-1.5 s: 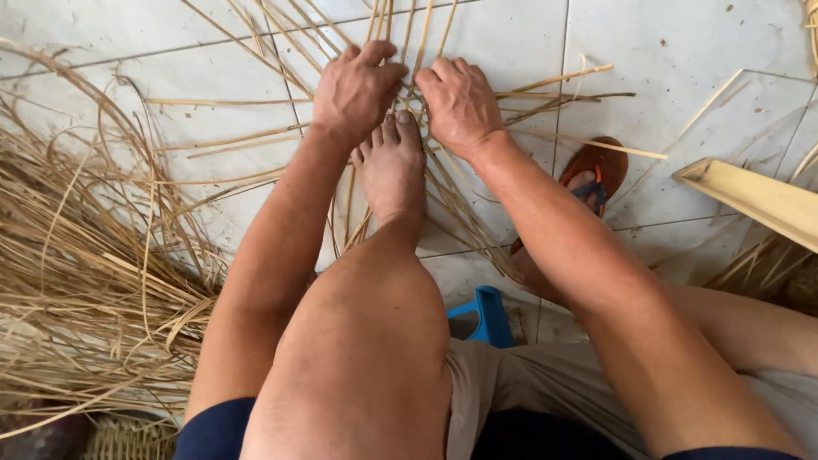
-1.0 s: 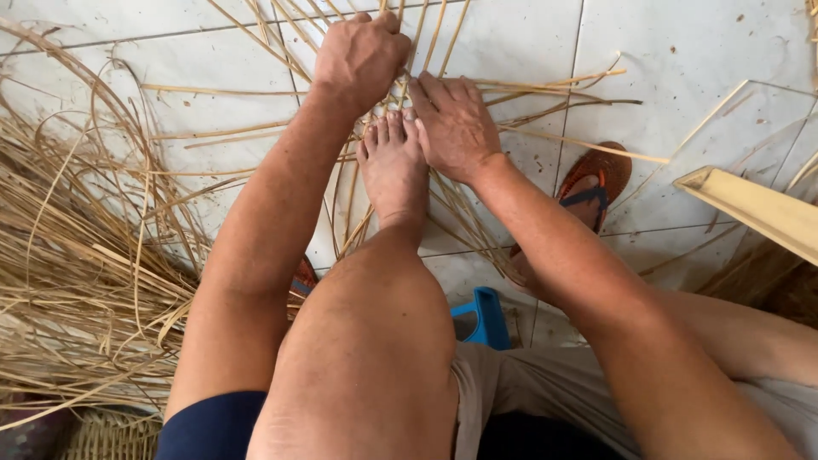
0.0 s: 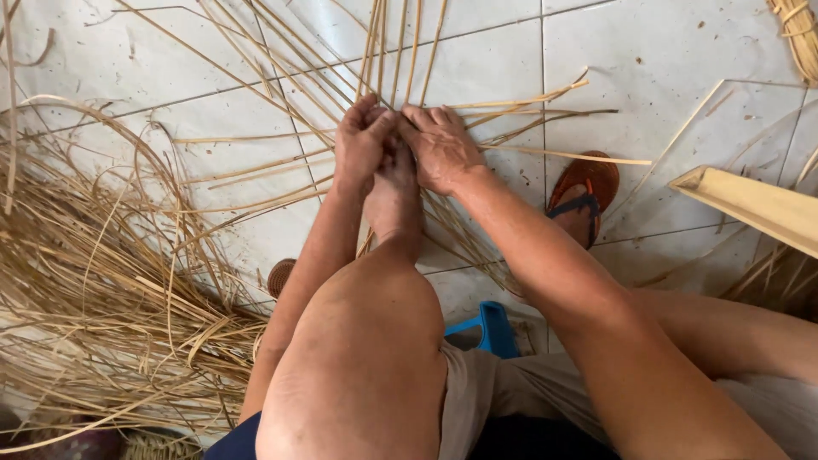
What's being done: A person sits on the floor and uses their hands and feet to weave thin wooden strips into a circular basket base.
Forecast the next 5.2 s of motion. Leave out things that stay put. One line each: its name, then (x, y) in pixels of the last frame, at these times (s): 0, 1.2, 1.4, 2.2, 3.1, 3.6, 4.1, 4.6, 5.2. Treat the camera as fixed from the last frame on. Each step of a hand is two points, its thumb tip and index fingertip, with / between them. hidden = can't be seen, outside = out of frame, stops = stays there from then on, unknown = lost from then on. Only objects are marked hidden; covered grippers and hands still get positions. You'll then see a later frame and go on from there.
left hand: (391, 112)/(373, 98) (401, 77)/(402, 57) (402, 82)/(405, 72) (373, 91)/(365, 71) (221, 121)/(282, 131) (115, 140)/(150, 146) (375, 104)/(368, 84) (378, 103)/(378, 107) (374, 110)/(378, 100)

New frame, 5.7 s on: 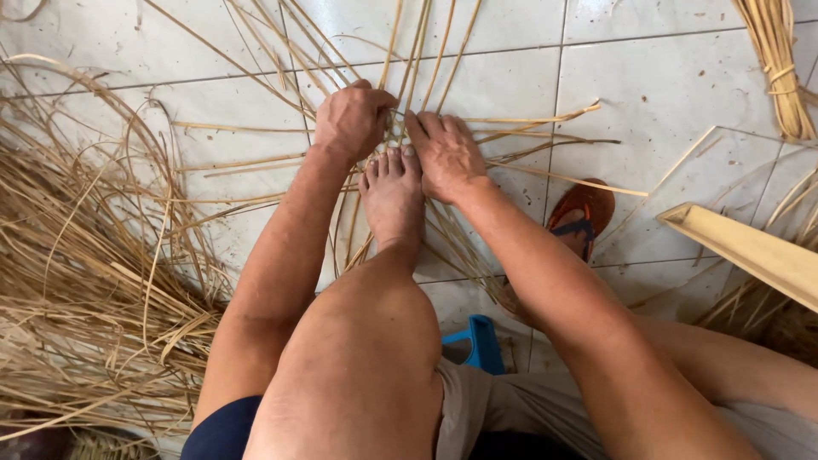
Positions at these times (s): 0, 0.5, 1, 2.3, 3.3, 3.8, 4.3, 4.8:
left hand: (388, 103)/(395, 107) (377, 114)/(396, 105) (379, 107)/(396, 105) (378, 113)/(385, 112) stops
right hand: (420, 160)/(408, 113) (426, 153)/(411, 125) (420, 90)/(415, 96) (431, 99)/(420, 101) (417, 129)/(418, 114) (418, 145)/(407, 113) (430, 104)/(421, 103) (427, 102)/(426, 82)

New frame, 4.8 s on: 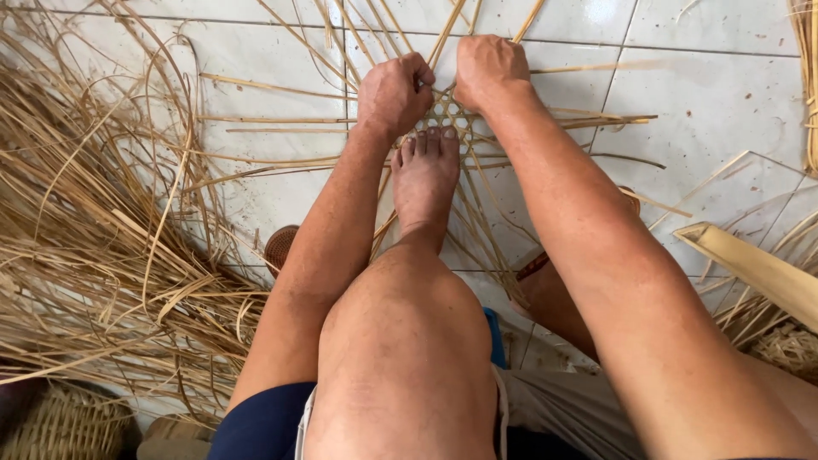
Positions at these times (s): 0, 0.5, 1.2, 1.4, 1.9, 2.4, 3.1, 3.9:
left hand: (419, 90)/(427, 85) (421, 87)/(433, 82) (420, 91)/(432, 84) (421, 93)/(435, 76) (420, 91)/(440, 56) (419, 93)/(438, 60) (431, 94)/(447, 77) (421, 90)/(430, 72)
right hand: (472, 86)/(474, 65) (478, 81)/(469, 73) (477, 78)/(471, 59) (465, 76)/(465, 61) (476, 62)/(468, 77) (474, 70)/(444, 79) (453, 77)/(464, 69) (461, 87)/(464, 86)

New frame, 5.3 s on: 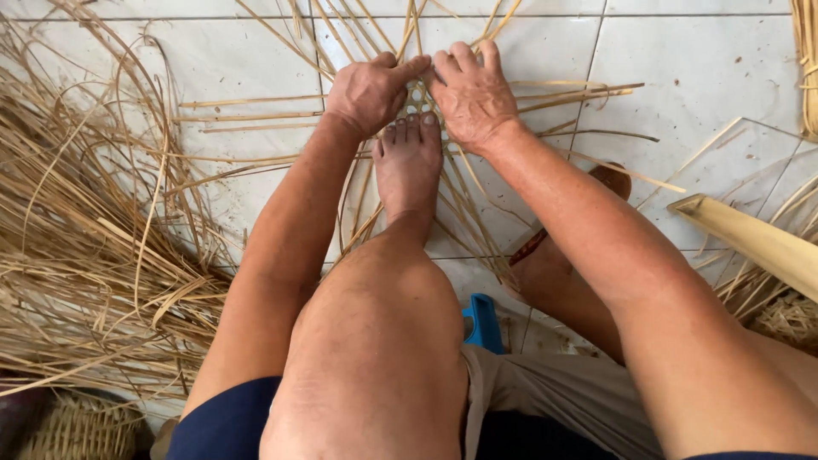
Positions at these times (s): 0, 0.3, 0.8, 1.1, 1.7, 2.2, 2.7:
left hand: (405, 83)/(426, 55) (408, 75)/(420, 55) (402, 73)/(420, 55) (401, 68)/(420, 55) (391, 102)/(383, 77) (405, 70)/(417, 69) (417, 78)/(406, 67)
right hand: (449, 99)/(435, 75) (445, 103)/(427, 65) (441, 112)/(425, 74) (448, 116)/(418, 76) (443, 117)/(417, 81) (442, 120)/(418, 84) (448, 125)/(418, 77)

